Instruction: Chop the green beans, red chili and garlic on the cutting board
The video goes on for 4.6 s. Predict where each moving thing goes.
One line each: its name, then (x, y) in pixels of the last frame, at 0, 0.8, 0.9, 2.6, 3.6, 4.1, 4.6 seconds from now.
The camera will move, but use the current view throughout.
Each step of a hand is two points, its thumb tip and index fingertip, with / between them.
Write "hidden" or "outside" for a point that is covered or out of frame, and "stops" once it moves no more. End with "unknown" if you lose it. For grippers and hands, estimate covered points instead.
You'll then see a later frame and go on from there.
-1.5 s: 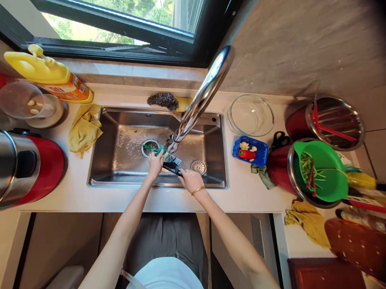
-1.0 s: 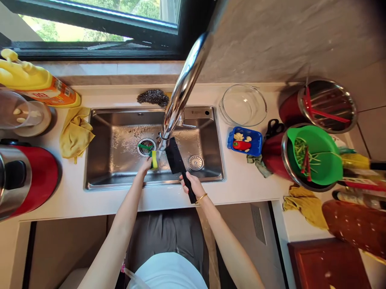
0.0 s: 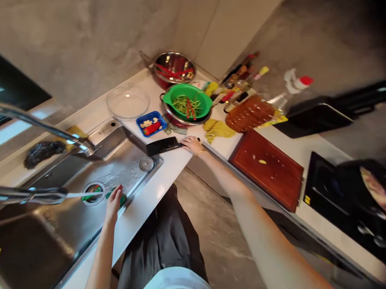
green and yellow sponge: (120, 198) (111, 195) stops
wooden cutting board with metal handle: (267, 169) (267, 169) (267, 169) (267, 173) (250, 196) (144, 194) (135, 196)
small pale food scrap: (262, 161) (268, 168) hidden hidden hidden hidden hidden
left hand: (120, 189)/(121, 185) (254, 177)/(251, 175) (255, 177)/(254, 175) (244, 171)/(239, 174) (190, 224)/(186, 219) (83, 213)/(85, 210) (96, 193)/(95, 193)
right hand: (182, 147)/(179, 143) (276, 173)/(273, 169) (267, 168)/(266, 166) unknown

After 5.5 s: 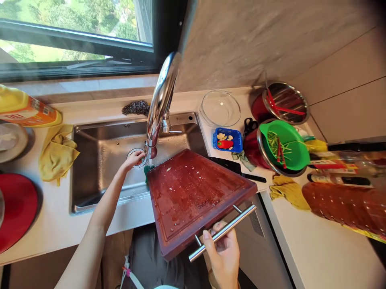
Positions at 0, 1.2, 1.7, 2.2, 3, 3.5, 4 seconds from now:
green and yellow sponge: (148, 171) (148, 171) (141, 169) (132, 165) (155, 156) (147, 160) (140, 165)
wooden cutting board with metal handle: (196, 197) (193, 189) (192, 191) (185, 187) (156, 179) stops
right hand: (204, 231)/(214, 230) (196, 224)/(206, 222) (194, 225)/(204, 224) (181, 225)/(191, 222) (157, 218)/(157, 222) unknown

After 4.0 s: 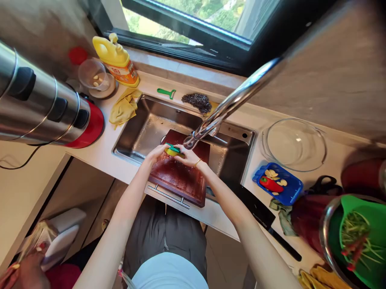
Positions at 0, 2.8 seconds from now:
green and yellow sponge: (173, 150) (180, 146)
left hand: (173, 145)/(174, 148) (149, 157)/(150, 155)

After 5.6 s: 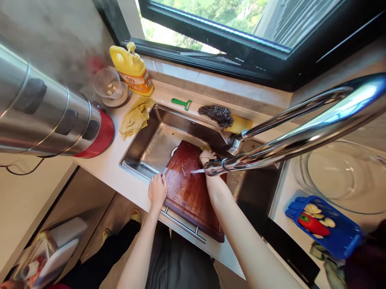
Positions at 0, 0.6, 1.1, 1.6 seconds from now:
green and yellow sponge: hidden (202, 180) (185, 194) (168, 182)

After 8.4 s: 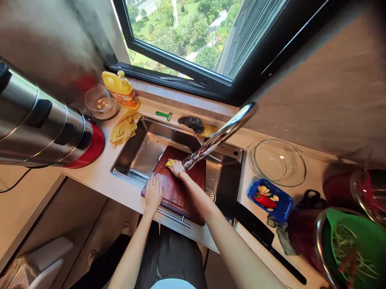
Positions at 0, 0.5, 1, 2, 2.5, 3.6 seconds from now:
green and yellow sponge: hidden (161, 181) (163, 173) (206, 176) stops
left hand: (160, 185)/(160, 177) (158, 183)/(155, 173) (158, 183)/(156, 174) (175, 156)/(180, 157) unknown

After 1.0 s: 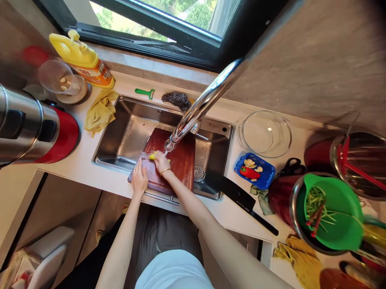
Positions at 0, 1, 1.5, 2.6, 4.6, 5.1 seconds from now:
green and yellow sponge: (154, 156) (198, 154) stops
wooden cutting board with metal handle: (167, 163) (165, 163) (165, 163) (165, 163) (158, 185) outside
left hand: (146, 167)/(143, 158) (161, 137)/(167, 138) unknown

